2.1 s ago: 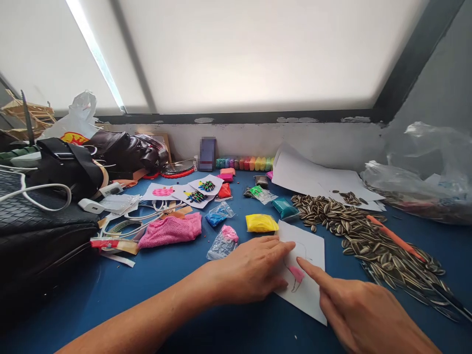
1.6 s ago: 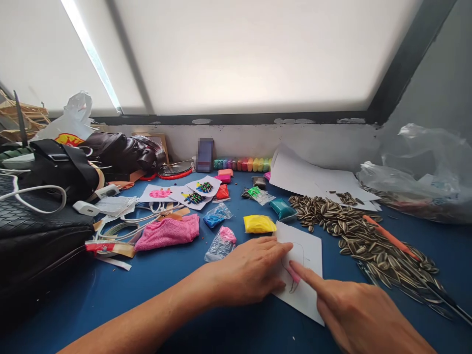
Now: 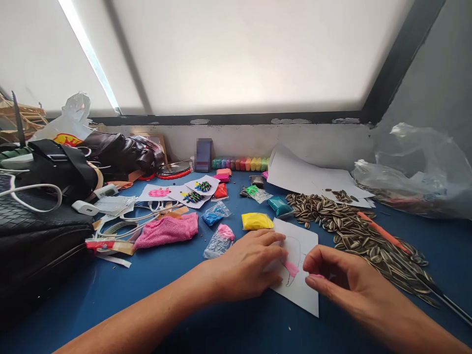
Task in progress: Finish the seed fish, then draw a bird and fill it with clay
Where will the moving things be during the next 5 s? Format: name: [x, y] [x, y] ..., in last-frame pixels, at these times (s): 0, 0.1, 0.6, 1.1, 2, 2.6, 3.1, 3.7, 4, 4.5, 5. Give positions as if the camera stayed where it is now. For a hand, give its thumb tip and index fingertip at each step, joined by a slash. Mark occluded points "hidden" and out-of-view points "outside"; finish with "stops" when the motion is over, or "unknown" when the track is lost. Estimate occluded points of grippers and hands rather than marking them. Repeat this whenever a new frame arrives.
small piece of pink clay: [317, 277] [309, 273] [300, 269] [301, 279] hidden hidden [290, 278] hidden hidden hidden [289, 280]
left hand: [276, 281]/[290, 263] [275, 281]/[291, 260] [313, 280]/[308, 288] [310, 279]/[295, 285] [277, 263]/[277, 269] [278, 265]/[277, 271] [277, 263]/[276, 271] [278, 263]/[277, 271] [277, 263]/[278, 270] [280, 264]/[278, 271] [284, 267]/[281, 272]
right hand: [305, 268]/[308, 282] [301, 271]/[299, 276] [299, 272]/[297, 278] [301, 280]/[306, 297] [313, 289]/[293, 288] [309, 302]/[288, 300] [315, 299]/[290, 290] [317, 301]/[289, 285] [319, 298]/[287, 275] [323, 306]/[292, 292] [310, 288]/[292, 284]

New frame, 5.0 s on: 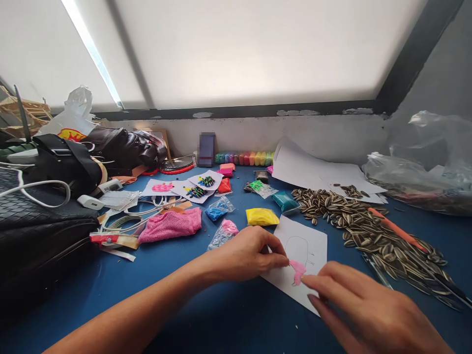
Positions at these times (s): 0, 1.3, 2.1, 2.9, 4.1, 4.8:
left hand: [291, 265]/[288, 271] [286, 267]/[286, 273] [282, 269]/[286, 275] stops
right hand: [320, 288]/[300, 284] [310, 279]/[298, 284] [317, 288]/[293, 287] [331, 301]/[297, 286] [335, 307]/[299, 289] [330, 299]/[294, 284]

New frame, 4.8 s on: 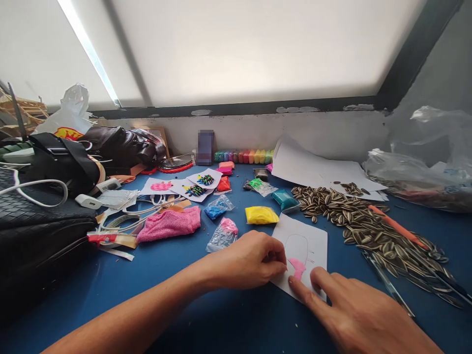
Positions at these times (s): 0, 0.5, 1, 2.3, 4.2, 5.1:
left hand: [280, 269]/[285, 276] [280, 270]/[284, 276] [280, 268]/[285, 276] [280, 269]/[284, 277] [278, 263]/[290, 266] [279, 221]/[264, 234]
right hand: [331, 297]/[295, 282] [334, 301]/[298, 282] [333, 300]/[296, 280] [331, 298]/[296, 283] [329, 293]/[305, 287] [313, 274]/[302, 278]

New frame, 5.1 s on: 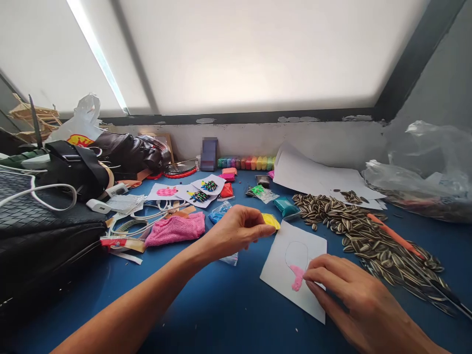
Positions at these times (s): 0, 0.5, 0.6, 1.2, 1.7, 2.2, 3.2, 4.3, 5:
small clear bag of pink clay: [228, 254] [228, 254] [228, 254] [245, 254] [294, 262] [296, 258] [293, 264] [299, 284] [296, 294]
left hand: [280, 229]/[265, 242] [331, 307]/[305, 319] [322, 292]/[292, 309] [244, 238]/[240, 243] [296, 264]/[276, 250] [289, 263]/[283, 249] [304, 261]/[291, 265] [314, 289]/[309, 300] [313, 304]/[307, 304]
right hand: [311, 281]/[301, 285] [305, 300]/[316, 318] [304, 295]/[313, 316] [302, 291]/[296, 299] [317, 269]/[313, 273] [325, 270]/[315, 267] [312, 275]/[299, 275] [310, 287]/[310, 295] [309, 285]/[310, 300]

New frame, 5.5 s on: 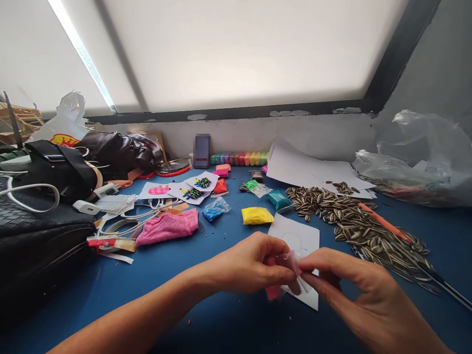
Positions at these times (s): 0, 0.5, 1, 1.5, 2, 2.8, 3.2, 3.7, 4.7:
white paper card with bird drawing: [291, 257] [291, 257] [291, 257] [291, 257] [291, 256] [291, 256] [290, 257] [290, 257] [283, 264]
small clear bag of pink clay: [284, 274] [281, 268] [278, 275] [250, 246] [216, 231] stops
left hand: [306, 284]/[298, 284] [317, 264]/[299, 278] [319, 280]/[303, 284] [252, 246]/[264, 240] [273, 256]/[272, 253] [257, 246]/[265, 240] [256, 246]/[266, 241] [261, 244]/[261, 245] [266, 235]/[280, 232]
right hand: [301, 273]/[289, 273] [299, 270]/[288, 275] [296, 272]/[304, 286] [304, 264]/[303, 279] [329, 274]/[299, 263] [322, 247]/[304, 236] [320, 236]/[309, 225] [318, 238]/[308, 230] [305, 273]/[313, 295]

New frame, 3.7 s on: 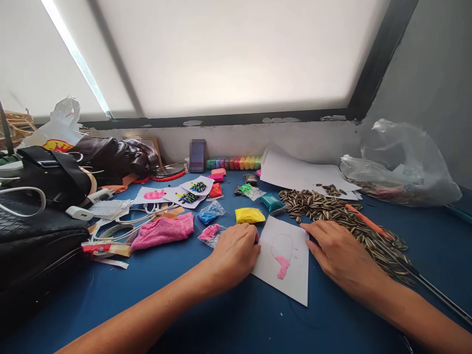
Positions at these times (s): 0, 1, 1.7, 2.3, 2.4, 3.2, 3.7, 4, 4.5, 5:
white paper card with bird drawing: [282, 257] [275, 263] stops
left hand: [255, 245]/[254, 246] [260, 236]/[273, 233] [252, 240]/[264, 244] [253, 240]/[264, 243] [252, 240]/[264, 244] [249, 243]/[264, 245] [248, 246]/[264, 247] [248, 245]/[264, 248] [245, 251]/[263, 251] [245, 251]/[261, 255]
right hand: [308, 237]/[299, 230] [295, 270]/[302, 291] [278, 285]/[263, 277] [271, 287]/[262, 280] [270, 286]/[264, 280] [269, 290]/[254, 270] [263, 292]/[254, 272] [263, 290]/[252, 267] [263, 292]/[255, 268] [266, 284]/[254, 263]

